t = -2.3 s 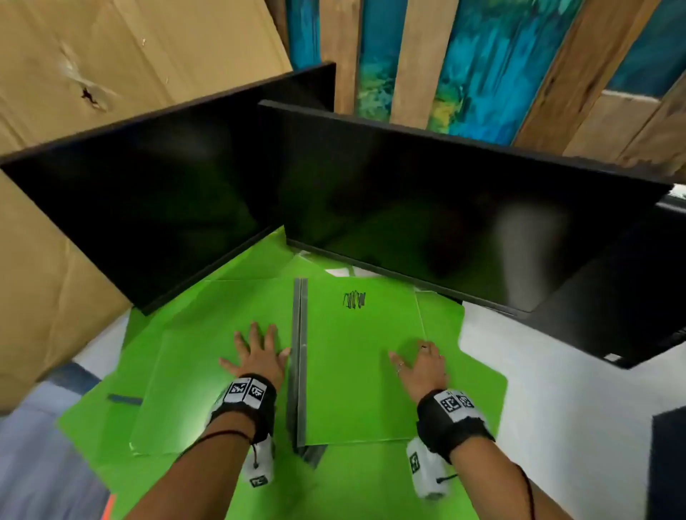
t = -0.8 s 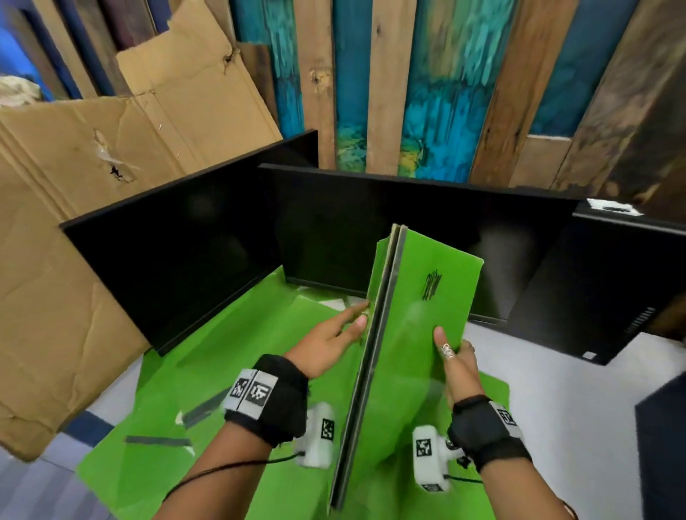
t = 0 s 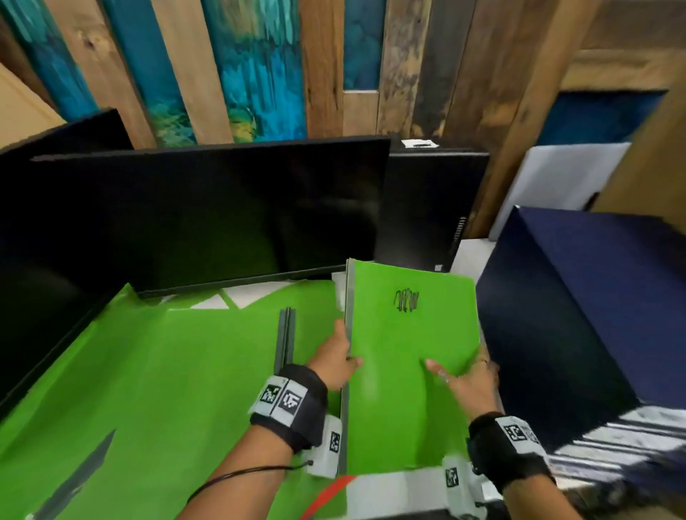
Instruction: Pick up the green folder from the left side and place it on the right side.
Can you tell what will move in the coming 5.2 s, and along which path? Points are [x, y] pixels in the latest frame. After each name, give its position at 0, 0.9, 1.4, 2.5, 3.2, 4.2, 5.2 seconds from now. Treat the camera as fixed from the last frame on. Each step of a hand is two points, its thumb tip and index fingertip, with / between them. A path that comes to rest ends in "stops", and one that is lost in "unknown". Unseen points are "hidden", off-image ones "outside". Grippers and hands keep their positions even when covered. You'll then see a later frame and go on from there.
green folder with black scribble: [413, 365] [420, 423] [420, 423] [420, 423] [420, 423] hidden hidden
green folder with grey spine: [236, 375] [236, 375] [195, 440] [172, 435] [265, 387] [407, 423] [425, 409]
green folder with grey spine: hidden hidden hidden hidden [160, 409] [160, 409] [207, 420]
left hand: [362, 356]/[344, 324] [271, 431]/[222, 361] [186, 416]/[192, 382] [116, 409]/[47, 416] [294, 363]/[274, 376] [377, 406]/[358, 358] [212, 376]/[198, 316]
right hand: [424, 363]/[474, 343] [348, 424]/[373, 378] [324, 390]/[350, 363] [328, 327]/[348, 336] [377, 302]/[365, 318] [414, 389]/[457, 360] [239, 363]/[251, 349]

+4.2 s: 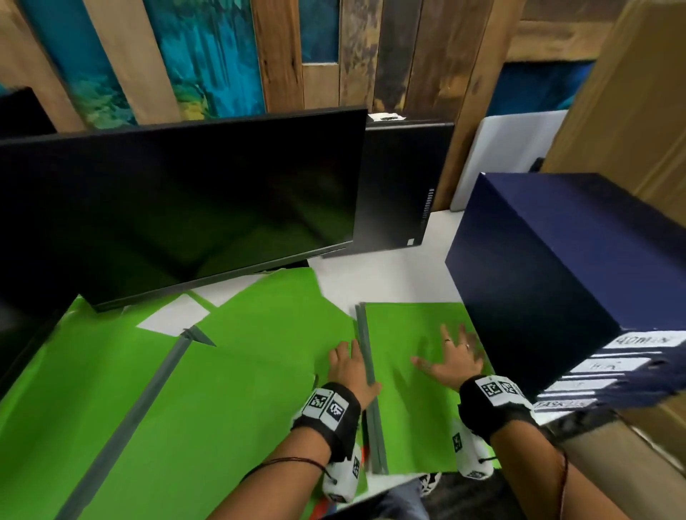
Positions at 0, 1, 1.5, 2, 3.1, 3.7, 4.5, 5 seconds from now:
green folder with grey spine: [420, 388] [432, 373] [432, 373] [432, 373] hidden hidden hidden hidden
green folder with grey spine: [150, 418] [201, 430] [231, 393] [294, 274] [417, 386] [427, 362] stops
green folder with grey spine: [279, 322] [279, 322] [279, 322] [279, 322] [279, 322] [247, 384] [265, 374] [269, 363]
left hand: [379, 380]/[352, 338] [202, 382]/[173, 321] [238, 328]/[222, 275] [275, 231]/[238, 134] [369, 352]/[353, 317] [192, 355]/[157, 331] [242, 297]/[200, 274] [221, 273]/[225, 282]
right hand: [411, 358]/[445, 324] [230, 363]/[240, 347] [258, 322]/[262, 308] [314, 271]/[349, 266] [404, 345]/[452, 325] [296, 372]/[321, 324] [272, 363]/[267, 343] [280, 334]/[281, 317]

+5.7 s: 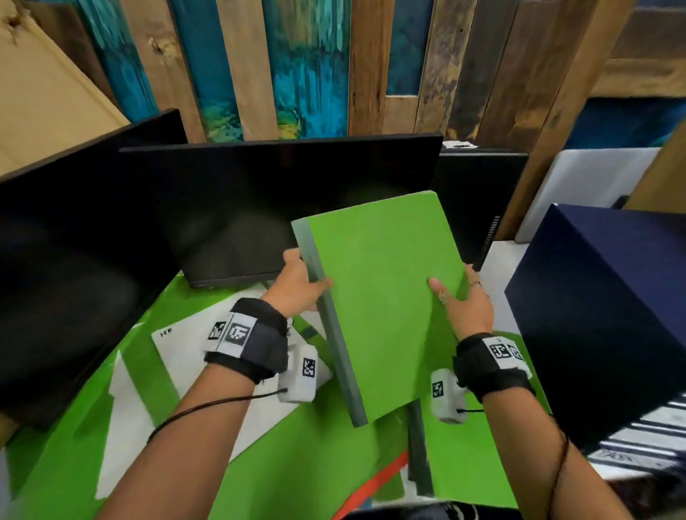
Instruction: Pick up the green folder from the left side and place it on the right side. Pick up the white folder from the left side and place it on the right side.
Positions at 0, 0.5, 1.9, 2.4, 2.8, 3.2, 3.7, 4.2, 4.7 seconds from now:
green folder with grey spine: [386, 300] [459, 391] [463, 488] [463, 488] [463, 488] [463, 488] [459, 476] [419, 235] [423, 272]
white folder marked HR twice: [198, 354] [198, 354] [296, 355] [438, 384] [471, 385] [471, 371] [475, 358] [514, 264] [514, 299]
left hand: [330, 275]/[313, 259] [401, 370]/[391, 346] [239, 347]/[225, 352] [396, 357]/[383, 364] [417, 354]/[402, 367] [440, 351]/[416, 358] [436, 339]/[420, 334] [440, 280]/[416, 251] [435, 298]/[421, 279]
right hand: [432, 279]/[463, 265] [495, 367]/[542, 366] [354, 347]/[360, 338] [500, 401]/[510, 394] [489, 387]/[531, 383] [489, 371]/[528, 377] [506, 368]/[533, 378] [525, 297]/[559, 287] [557, 305]/[593, 275]

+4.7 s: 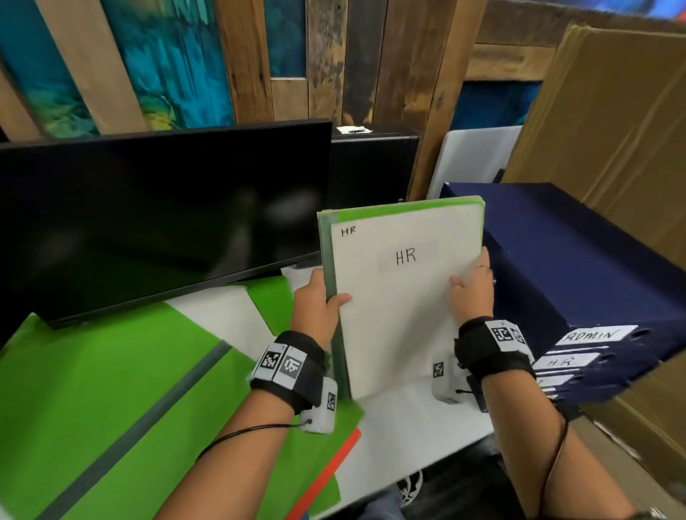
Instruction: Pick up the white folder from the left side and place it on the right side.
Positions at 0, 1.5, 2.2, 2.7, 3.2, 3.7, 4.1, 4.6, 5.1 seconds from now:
white folder marked HR twice: [405, 295] [380, 402] [380, 402] [380, 402] [380, 402] hidden hidden hidden hidden
green folder with grey spine: hidden [188, 441] [192, 431] [202, 383] [265, 262] [376, 374] [394, 394] [397, 371] [397, 371]
white folder marked H.R.: hidden hidden hidden [133, 399] [133, 399] [133, 399] [133, 399] [150, 400] [151, 433]
left hand: [346, 293]/[331, 275] [229, 420]/[188, 352] [205, 389]/[207, 332] [205, 302]/[212, 232] [206, 184]/[185, 161] [322, 351]/[301, 301] [344, 361]/[332, 326] [127, 414]/[130, 376] [71, 461]/[64, 445]
right hand: [456, 279]/[481, 248] [243, 382]/[265, 362] [240, 377]/[245, 354] [224, 318]/[258, 281] [304, 283]/[319, 256] [424, 339]/[443, 309] [405, 347]/[431, 326] [239, 371]/[250, 352] [244, 352]/[284, 325]

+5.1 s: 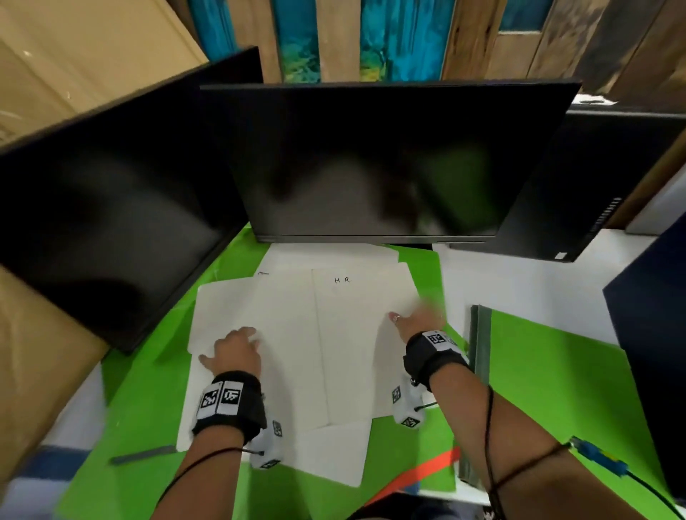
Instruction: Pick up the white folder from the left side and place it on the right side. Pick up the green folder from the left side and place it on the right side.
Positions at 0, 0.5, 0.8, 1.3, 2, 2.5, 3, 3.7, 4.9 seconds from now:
white folder marked H.R.: [319, 348] [324, 355] [341, 329] [373, 321] [503, 350] [539, 417] [622, 379] stops
green folder with grey spine: hidden hidden hidden [250, 347] [250, 347] [250, 347] [225, 371] [275, 346] [515, 386]
left hand: [254, 343]/[250, 329] [227, 349]/[185, 345] [261, 298]/[236, 315] [378, 292]/[402, 308] [444, 317]/[433, 314] [488, 370]/[474, 352] [311, 349]/[261, 326] [282, 369]/[301, 334] [469, 363]/[450, 338]
right hand: [389, 312]/[430, 300] [428, 308]/[432, 316] [434, 287]/[427, 299] [391, 247]/[393, 255] [523, 337]/[598, 323] [553, 391]/[630, 369] [378, 332]/[378, 314] [344, 332]/[355, 314] [565, 372]/[615, 348]

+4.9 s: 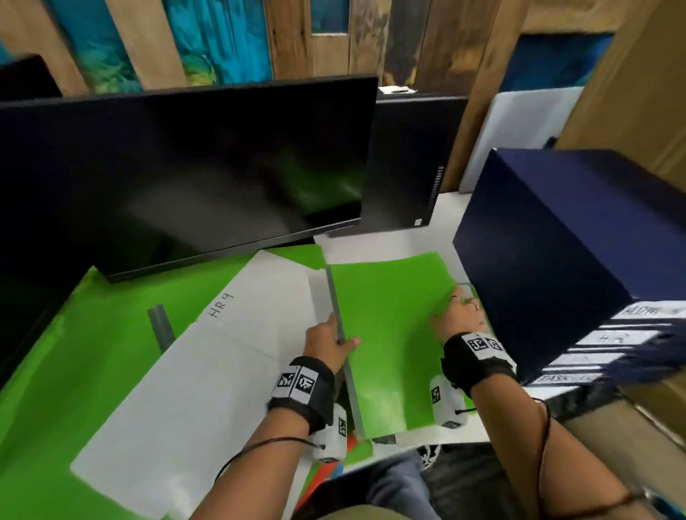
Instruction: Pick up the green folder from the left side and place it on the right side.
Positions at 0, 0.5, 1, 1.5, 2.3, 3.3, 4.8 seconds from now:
green folder with grey spine: [394, 343] [422, 344] [422, 344] [422, 344] [422, 344] [422, 344] [460, 218]
white folder marked HR9: [220, 370] [234, 377] [241, 381] [208, 377] [238, 366] [398, 324] [445, 269]
left hand: [360, 336]/[341, 320] [256, 324]/[255, 298] [172, 322]/[169, 330] [173, 269]/[194, 272] [140, 222]/[143, 229] [350, 338]/[339, 311] [392, 266]/[357, 219]
right hand: [435, 317]/[463, 286] [378, 314]/[379, 297] [292, 352]/[306, 320] [257, 322]/[273, 293] [262, 351]/[263, 316] [431, 332]/[458, 326] [465, 285]/[499, 253]

